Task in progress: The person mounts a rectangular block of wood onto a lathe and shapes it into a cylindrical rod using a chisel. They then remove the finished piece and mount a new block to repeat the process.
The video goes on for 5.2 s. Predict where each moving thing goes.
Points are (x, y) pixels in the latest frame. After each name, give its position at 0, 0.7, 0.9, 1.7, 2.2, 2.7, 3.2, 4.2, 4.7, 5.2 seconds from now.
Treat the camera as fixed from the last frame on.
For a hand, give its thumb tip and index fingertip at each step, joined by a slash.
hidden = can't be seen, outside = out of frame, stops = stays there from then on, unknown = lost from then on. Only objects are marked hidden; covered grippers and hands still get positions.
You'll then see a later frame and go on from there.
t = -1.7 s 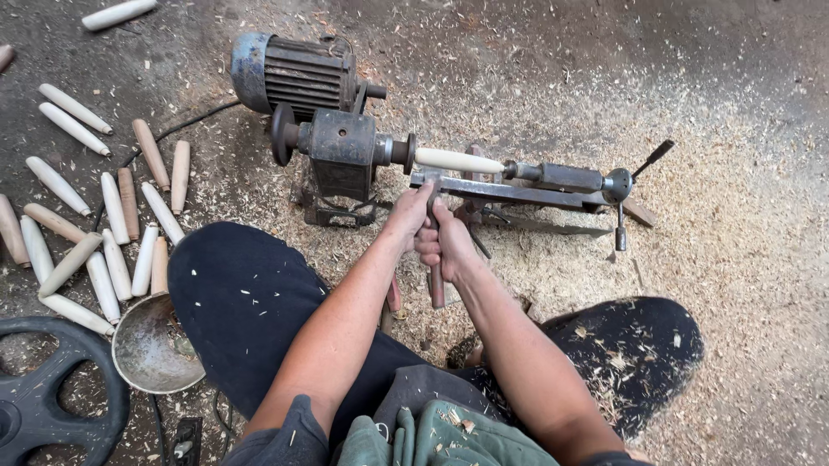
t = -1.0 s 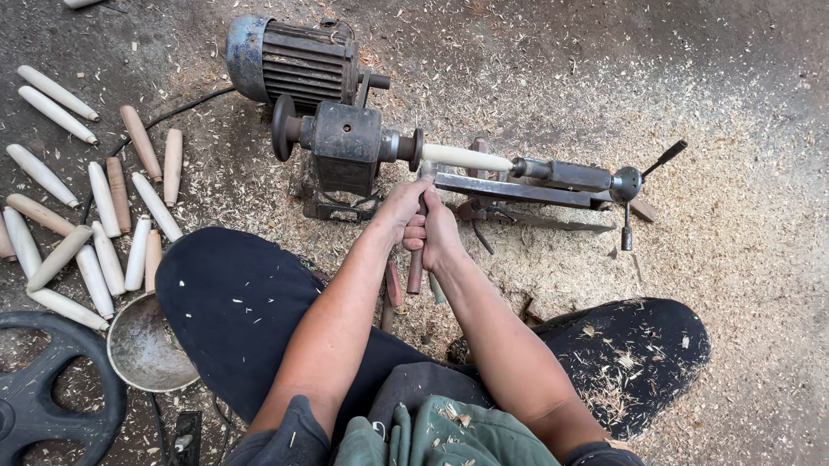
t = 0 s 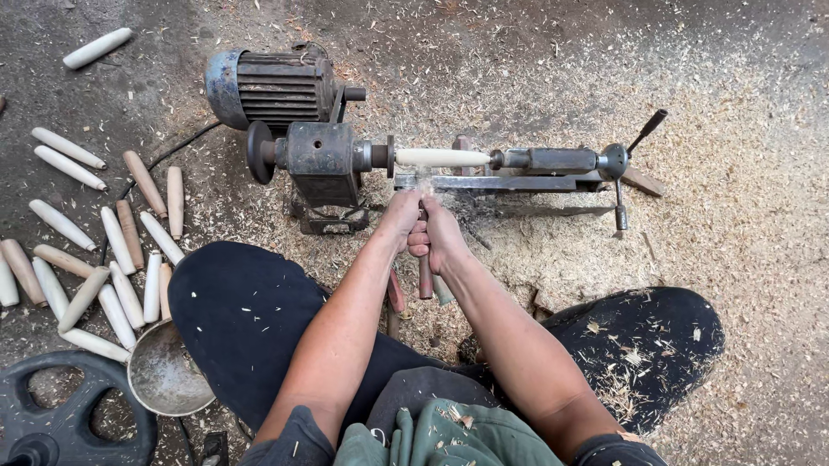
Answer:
wood-handled flat chisel: (424, 238) (473, 231) (500, 233) (463, 238) (405, 261) (378, 285) stops
sheet of sandpaper: (442, 290) (442, 290) (442, 290) (442, 290) (442, 290) (442, 290) (460, 286) (464, 182) (432, 179) (443, 173)
metal tool rest bar: (486, 184) (486, 184) (486, 184) (486, 184) (486, 184) (486, 184) (481, 223) stops
thin metal locking lever: (477, 237) hidden hidden hidden (472, 231) (462, 225) (471, 261) (489, 262) stops
left hand: (420, 187)/(428, 204) (452, 180)/(457, 198) (470, 179)/(473, 200) (449, 178)/(459, 197) (391, 235)/(398, 251) (436, 277)/(431, 276) (462, 292)/(449, 280) (462, 96)/(446, 99) (441, 146)/(434, 158) (459, 148)/(456, 157)
right hand: (426, 197)/(422, 215) (458, 191)/(454, 212) (476, 191)/(475, 211) (455, 187)/(452, 209) (478, 236)/(489, 242) (458, 225)/(463, 227) (462, 265)/(481, 266) (474, 200)/(472, 205) (440, 186)/(440, 187) (450, 184)/(451, 188)

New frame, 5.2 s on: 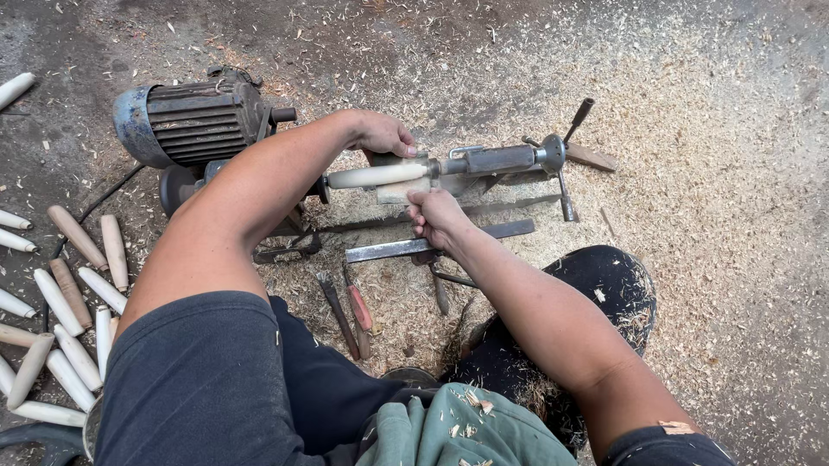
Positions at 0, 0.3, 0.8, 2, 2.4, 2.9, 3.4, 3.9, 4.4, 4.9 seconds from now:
sheet of sandpaper: (399, 186) (385, 193) (370, 191) (405, 195) (398, 192) (389, 192) (382, 197) (369, 200) (377, 198) (413, 189)
left hand: (414, 154)/(413, 162) (401, 157)/(399, 164) (383, 157)/(384, 165) (421, 163)/(419, 177) (416, 168)/(413, 179) (411, 157)/(406, 174) (396, 162)/(390, 173) (391, 174)/(386, 183) (396, 169)/(391, 184) (424, 154)/(419, 172)
right hand: (409, 193)/(411, 197) (394, 197)/(393, 201) (381, 200)/(380, 202) (414, 200)/(415, 204) (410, 195)/(409, 201) (398, 196)/(399, 198) (384, 198)/(378, 202) (370, 199)/(365, 204) (371, 208)/(371, 214) (403, 200)/(403, 209)

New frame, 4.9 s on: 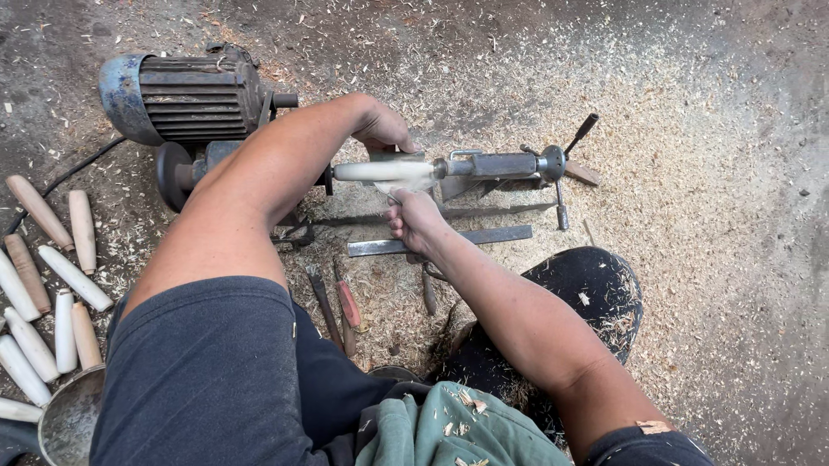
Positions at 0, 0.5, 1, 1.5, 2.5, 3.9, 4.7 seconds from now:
sheet of sandpaper: (403, 183) (409, 184) (382, 185) (392, 185) (397, 187) (416, 183) (383, 185)
left hand: (417, 148)/(410, 166) (424, 158)/(414, 174) (395, 162)/(386, 176) (404, 161)/(395, 175) (409, 160)/(400, 176) (437, 160)/(421, 176) (398, 161)/(390, 175)
right hand: (393, 192)/(393, 201) (399, 191)/(400, 203) (371, 194)/(373, 204) (382, 191)/(383, 201) (385, 195)/(385, 205) (409, 189)/(410, 200) (375, 194)/(377, 202)

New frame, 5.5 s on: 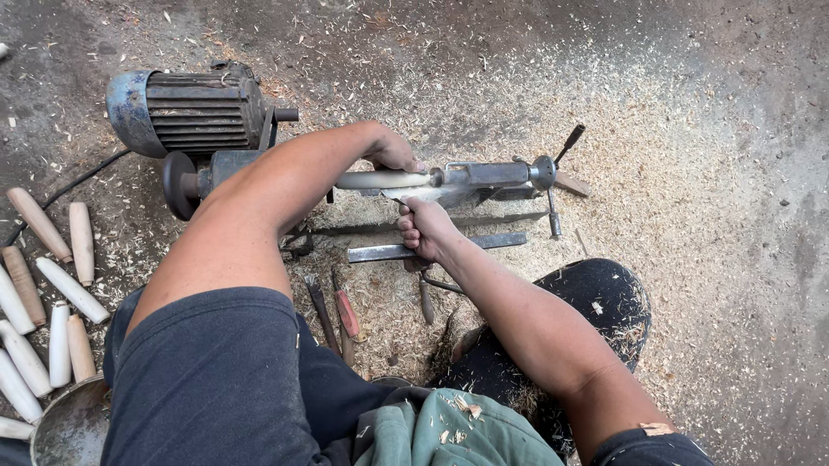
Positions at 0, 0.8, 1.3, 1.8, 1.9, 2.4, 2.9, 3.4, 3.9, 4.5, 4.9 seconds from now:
pale turned wooden rod: (382, 180) (382, 180) (381, 167) (380, 161) stops
sheet of sandpaper: (408, 193) (429, 308) (414, 293) stops
tailstock crank wheel with handles: (544, 172) (544, 172) (536, 173) (521, 161) (524, 165) (541, 166) (551, 174) stops
left hand: (425, 168)/(410, 181) (394, 159)/(400, 172) (347, 145)/(354, 144) (346, 148)/(351, 144) (346, 145)/(354, 145) (346, 148)/(354, 148) (345, 149)/(348, 146) (351, 147)/(353, 141) stops
right hand: (404, 201)/(406, 209) (443, 314)/(472, 312) (526, 202)/(532, 204) (509, 168)/(497, 167) (513, 157)/(503, 152) (525, 188)/(514, 191) (557, 165)/(542, 158) (542, 185)/(529, 185) (552, 167)/(537, 161) (540, 177)/(525, 179) (544, 171)/(531, 175)

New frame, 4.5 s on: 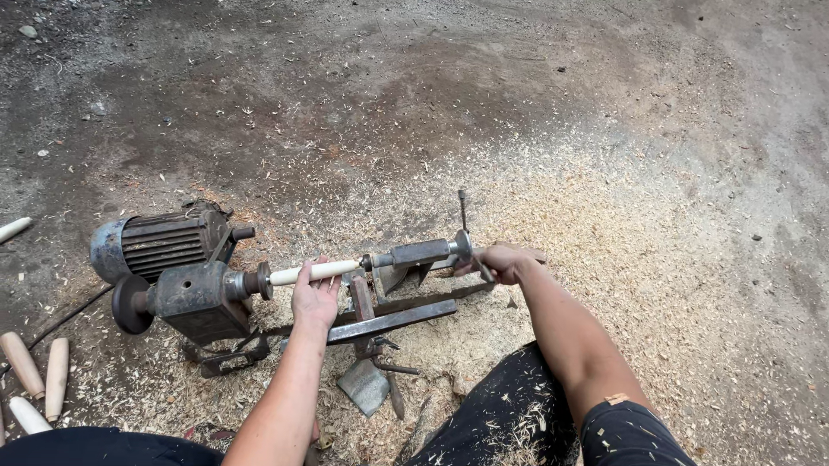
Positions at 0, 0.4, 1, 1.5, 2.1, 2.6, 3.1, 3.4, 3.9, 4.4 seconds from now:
pale turned wooden rod: (315, 271) (316, 271) (311, 271) (329, 282) (336, 290) hidden hidden hidden hidden outside
rectangular wood block: hidden hidden hidden hidden hidden (483, 369) (468, 362) (473, 319) (432, 289) (356, 271)
left hand: (305, 263)/(312, 260) (310, 263)/(315, 260) (309, 260)/(314, 260) (309, 258)/(316, 264) (321, 271)/(333, 270) (128, 313)/(156, 276) (334, 263)/(353, 257) (373, 281)/(389, 285) (384, 272)/(407, 274) (367, 273)/(357, 260)
right hand: (475, 254)/(464, 258) (479, 248)/(469, 254) (472, 253)/(461, 261) (467, 264)/(462, 272) (511, 263)/(503, 265) (528, 282)/(520, 284) (485, 362)/(487, 358) (489, 338)/(474, 315) (431, 310)/(419, 269) (409, 291)/(395, 261)

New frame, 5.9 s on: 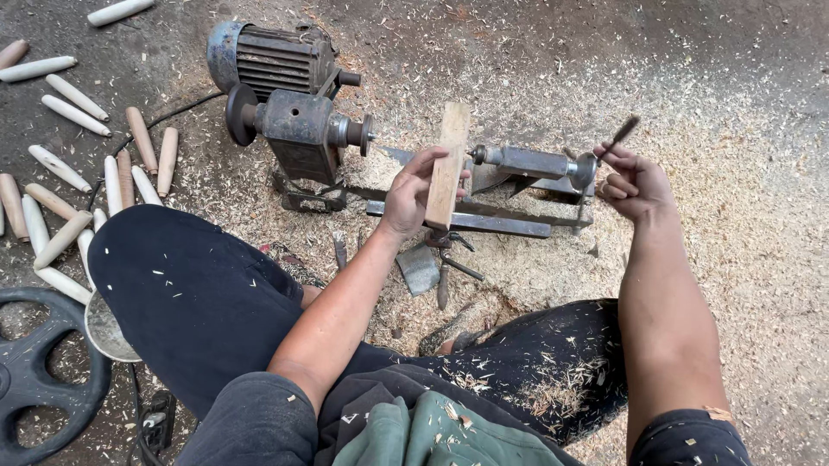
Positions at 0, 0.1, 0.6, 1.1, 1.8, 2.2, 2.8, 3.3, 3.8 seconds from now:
rectangular wood block: (447, 166) (441, 172) (427, 165) (414, 149) (410, 151) (409, 150) (412, 151) (416, 148) (419, 146)
left hand: (436, 178)/(445, 152) (434, 170)/(432, 140) (411, 143)/(408, 142) (409, 142)/(396, 145) (409, 141)/(396, 145) (407, 142)/(393, 145) stops
right hand: (616, 169)/(604, 160) (599, 185)/(589, 182) (598, 190)/(577, 188) (597, 175)/(584, 175) (598, 171)/(583, 170) (593, 173)/(579, 170) (591, 179)/(577, 175) (581, 203)/(571, 200) (581, 198)/(562, 203)

